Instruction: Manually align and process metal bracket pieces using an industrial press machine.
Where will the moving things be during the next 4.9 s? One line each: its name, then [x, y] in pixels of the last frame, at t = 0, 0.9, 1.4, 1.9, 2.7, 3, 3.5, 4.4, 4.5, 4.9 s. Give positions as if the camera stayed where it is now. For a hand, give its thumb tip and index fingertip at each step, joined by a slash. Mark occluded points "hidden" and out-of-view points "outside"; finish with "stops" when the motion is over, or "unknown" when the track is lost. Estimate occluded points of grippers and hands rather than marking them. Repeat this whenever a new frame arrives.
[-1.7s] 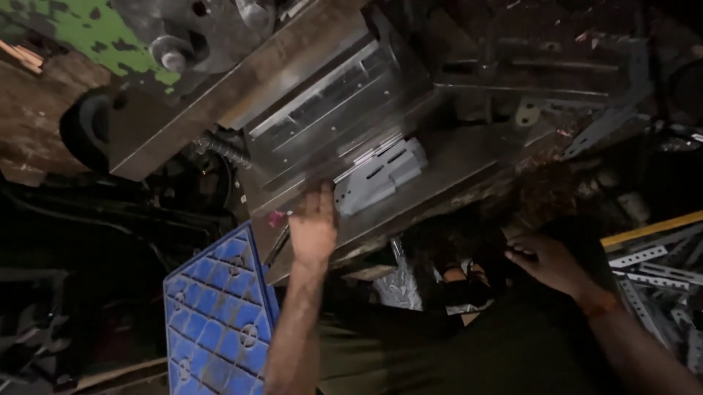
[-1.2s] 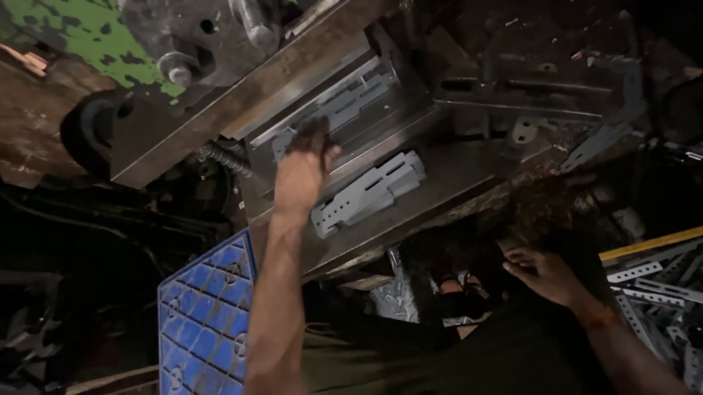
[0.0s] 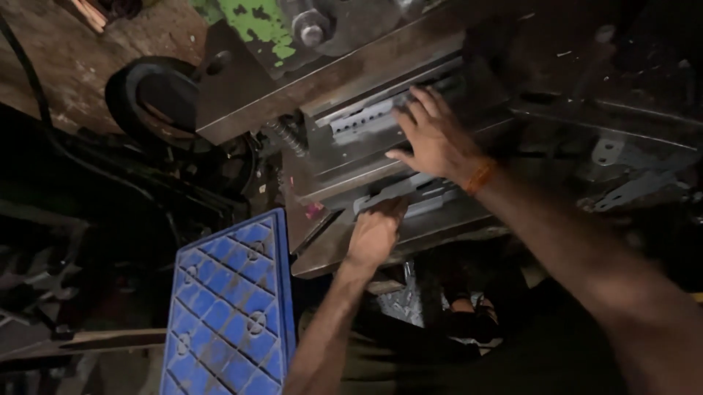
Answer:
perforated metal bracket: [390, 110] [611, 280] [610, 218] [593, 241] [571, 269] [557, 268] [581, 212] [422, 197] [504, 199] [597, 273]
perforated metal bracket: [401, 192] [391, 117] [391, 117] [391, 117] [594, 274] [580, 273] [613, 212] hidden hidden hidden
perforated metal bracket: hidden hidden [413, 180] [398, 192] [395, 106] [391, 120] [391, 120] [408, 171] hidden hidden
perforated metal bracket: hidden hidden hidden hidden hidden hidden [418, 183] [396, 207] [377, 180] [398, 104]
left hand: [394, 223]/[405, 199] [418, 196]/[409, 170] [379, 204]/[383, 200] [388, 226]/[399, 205] [396, 139]/[397, 118] [412, 211]/[400, 185] [376, 215]/[385, 192] [384, 232]/[387, 225] [379, 202]/[383, 180] [397, 136]/[393, 129]
right hand: [390, 153]/[398, 108] [599, 272]/[585, 279] [570, 241]/[573, 254] [423, 146]/[406, 131] [575, 285]/[567, 269] [573, 265]/[557, 260] [559, 237]/[570, 217] [446, 201]/[440, 173] [509, 228]/[513, 203] [575, 312]/[588, 267]

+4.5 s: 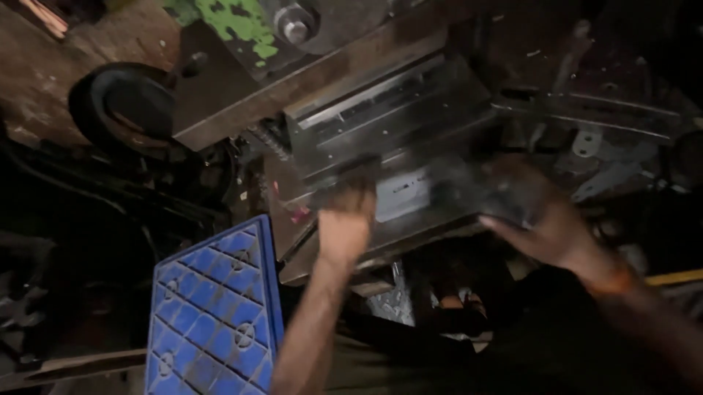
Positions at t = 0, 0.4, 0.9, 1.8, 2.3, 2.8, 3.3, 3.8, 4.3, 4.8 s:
perforated metal bracket: [489, 195] [578, 263] [561, 258] [379, 154] outside outside [660, 371] hidden hidden hidden
perforated metal bracket: [362, 181] [380, 104] [376, 110] [376, 110] hidden hidden hidden hidden hidden hidden
left hand: [366, 204]/[368, 181] [380, 136]/[375, 130] [427, 285]/[423, 279] [428, 290]/[425, 284] [431, 308]/[427, 304] [403, 331]/[402, 319] [381, 325]/[379, 315] [381, 320]/[379, 310] [371, 263]/[365, 262] [352, 217]/[355, 194]
right hand: [495, 224]/[498, 198] [560, 302]/[570, 257] [536, 264]/[541, 262] [414, 164]/[405, 133] [660, 262]/[695, 248] outside outside outside [639, 384]/[661, 371] [541, 287]/[553, 262]

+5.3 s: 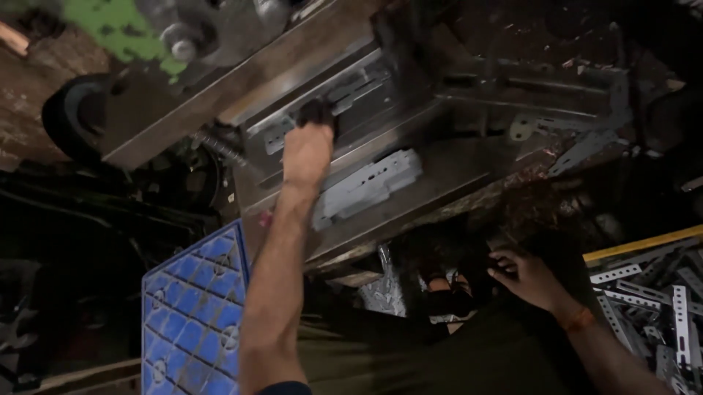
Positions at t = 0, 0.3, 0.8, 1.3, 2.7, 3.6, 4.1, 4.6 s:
perforated metal bracket: [327, 110] [338, 108] [322, 125] [322, 125] [553, 252] [446, 202] [368, 165] [601, 74]
perforated metal bracket: hidden hidden [352, 183] [346, 191] [329, 110] [329, 110] [370, 153] [608, 60]
left hand: [321, 130]/[320, 114] [349, 129]/[341, 106] [330, 213]/[330, 203] [343, 225]/[348, 194] [351, 213]/[339, 191] stops
right hand: [490, 273]/[492, 256] [490, 278]/[492, 260] [486, 272]/[488, 252] [361, 167]/[359, 138] [539, 242]/[527, 247] [407, 173]/[385, 149] [414, 153]/[408, 146] [617, 165]/[604, 137]

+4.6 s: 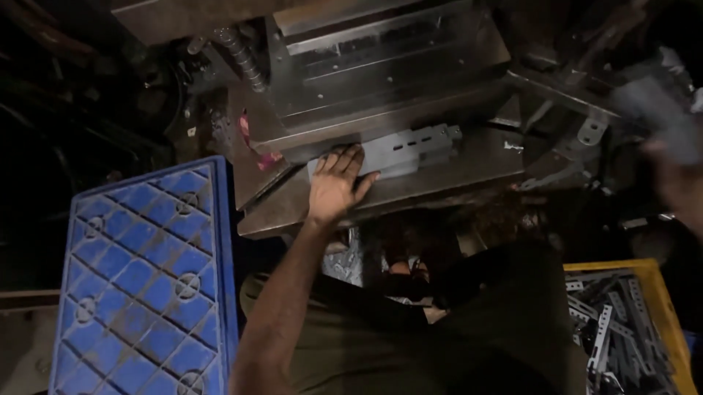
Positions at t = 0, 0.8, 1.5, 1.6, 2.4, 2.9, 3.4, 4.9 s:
perforated metal bracket: [665, 93] [444, 63] [474, 146] [476, 148] [541, 272] [528, 263] [545, 260] [549, 228]
perforated metal bracket: hidden hidden hidden hidden [355, 128] [381, 55] [377, 59] [561, 236]
perforated metal bracket: hidden hidden hidden hidden hidden hidden [384, 147] [389, 51]
left hand: [376, 177]/[361, 154] [379, 179]/[360, 156] [376, 177]/[359, 154] [375, 176]/[357, 153] [340, 155]/[351, 125] [389, 112]/[384, 84] [356, 168]/[356, 158] [354, 92]/[364, 66]
right hand: [638, 195]/[635, 166] [485, 77]/[464, 37] [495, 180]/[504, 168] [494, 189]/[500, 178] [527, 264]/[520, 256] [520, 254]/[509, 252] [535, 248]/[529, 251] [549, 239]/[536, 233]

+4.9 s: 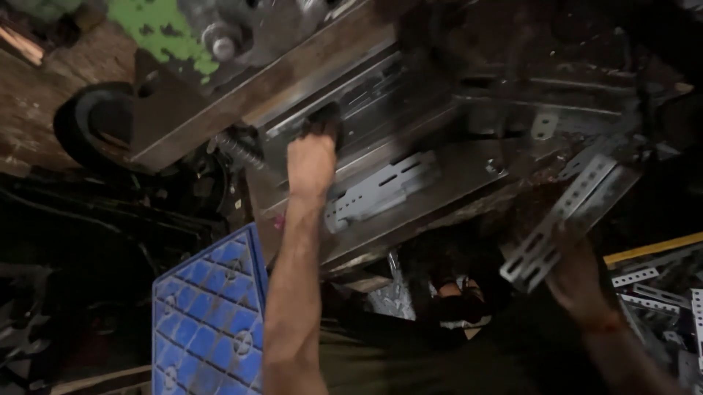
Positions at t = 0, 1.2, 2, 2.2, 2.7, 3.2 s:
perforated metal bracket: [560, 217] [487, 204] [483, 182] [557, 235] [540, 254] [518, 210]
perforated metal bracket: [346, 104] [345, 142] [452, 176] hidden hidden hidden
perforated metal bracket: hidden [369, 187] [346, 168] [344, 108] [342, 113] hidden
left hand: [326, 145]/[330, 121] [341, 219]/[346, 204] [330, 185]/[330, 158] [328, 138]/[331, 123] [376, 207]/[374, 196] [368, 212]/[360, 198]
right hand: [558, 229]/[546, 225] [497, 200]/[503, 180] [472, 221]/[470, 196] [550, 243]/[538, 229] [542, 254]/[518, 245] [491, 242]/[499, 224]

